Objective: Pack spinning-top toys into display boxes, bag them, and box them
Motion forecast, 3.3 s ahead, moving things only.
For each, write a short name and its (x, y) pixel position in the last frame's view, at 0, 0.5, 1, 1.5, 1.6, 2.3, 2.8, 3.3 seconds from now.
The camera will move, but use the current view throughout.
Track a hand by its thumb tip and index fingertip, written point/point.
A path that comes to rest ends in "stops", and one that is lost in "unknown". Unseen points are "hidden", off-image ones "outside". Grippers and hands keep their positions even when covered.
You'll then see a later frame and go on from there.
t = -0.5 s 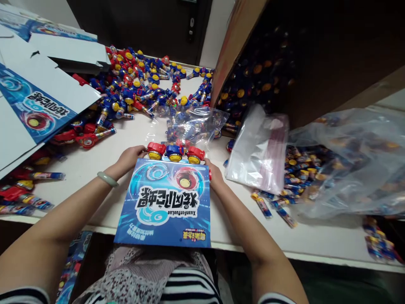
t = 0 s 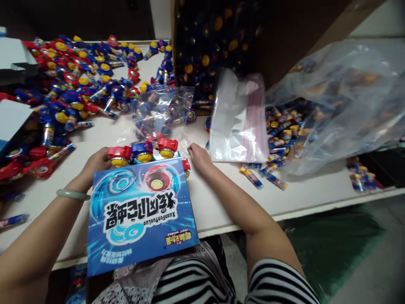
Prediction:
blue display box of spinning tops: (142, 207) (142, 207) (142, 207) (142, 207) (142, 207) (147, 198) (153, 201) (160, 194)
clear plastic bag: (158, 122) (160, 119) (156, 121) (156, 119) (154, 120) (143, 138) (145, 171) (153, 173)
right hand: (190, 149)/(187, 149) (182, 152)/(180, 154) (178, 153)/(177, 142) (177, 142)/(172, 136) (177, 141)/(172, 135) (187, 160)/(181, 158) (200, 204)/(193, 206) (191, 183)/(191, 180)

